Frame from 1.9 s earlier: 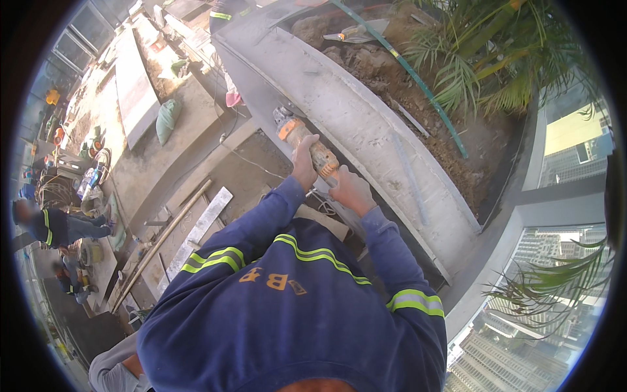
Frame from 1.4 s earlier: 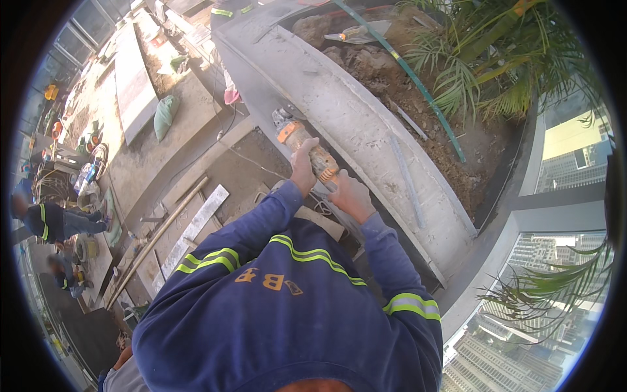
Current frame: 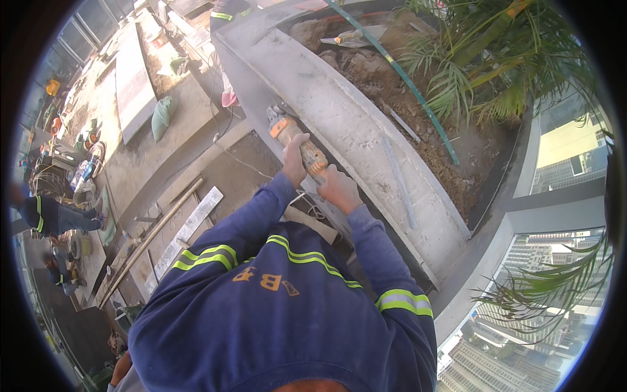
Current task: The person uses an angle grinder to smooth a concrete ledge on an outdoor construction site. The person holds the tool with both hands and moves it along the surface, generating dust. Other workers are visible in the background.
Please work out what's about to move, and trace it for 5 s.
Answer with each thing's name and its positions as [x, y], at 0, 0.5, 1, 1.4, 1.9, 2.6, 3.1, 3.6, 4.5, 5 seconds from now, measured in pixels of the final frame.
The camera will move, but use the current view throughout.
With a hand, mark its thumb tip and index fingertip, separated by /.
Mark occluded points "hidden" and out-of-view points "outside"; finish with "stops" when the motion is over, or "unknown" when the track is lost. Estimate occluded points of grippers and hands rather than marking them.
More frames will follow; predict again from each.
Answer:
right hand: [321, 187]/[332, 176] [324, 192]/[335, 182] [321, 191]/[335, 181] [324, 194]/[336, 183] [320, 193]/[336, 185] [323, 191]/[333, 181] [325, 191]/[334, 181] [322, 196]/[337, 188] stops

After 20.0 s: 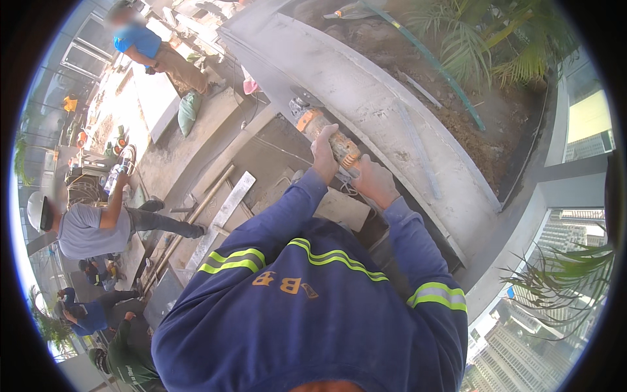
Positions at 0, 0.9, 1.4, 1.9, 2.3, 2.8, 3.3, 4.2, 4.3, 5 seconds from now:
orange angle grinder: [326, 136] [324, 134] [305, 133] [294, 141] [274, 140] [265, 132] [298, 136] [296, 139] [302, 138] [267, 117]
left hand: [334, 126]/[334, 128] [333, 124]/[332, 126] [311, 124]/[312, 126] [288, 127]/[289, 126] [275, 126]/[278, 125] [264, 120]/[272, 119] [296, 122]/[308, 123] [296, 127]/[304, 128] [301, 126]/[308, 127] [274, 106]/[287, 108]
right hand: [356, 177]/[365, 167] [354, 174]/[363, 165] [334, 175]/[346, 164] [349, 174]/[346, 180] [300, 162]/[293, 166] [347, 191]/[341, 189] [460, 278]/[458, 272] [331, 207]/[349, 187] [326, 198]/[344, 172] [315, 176]/[339, 164]

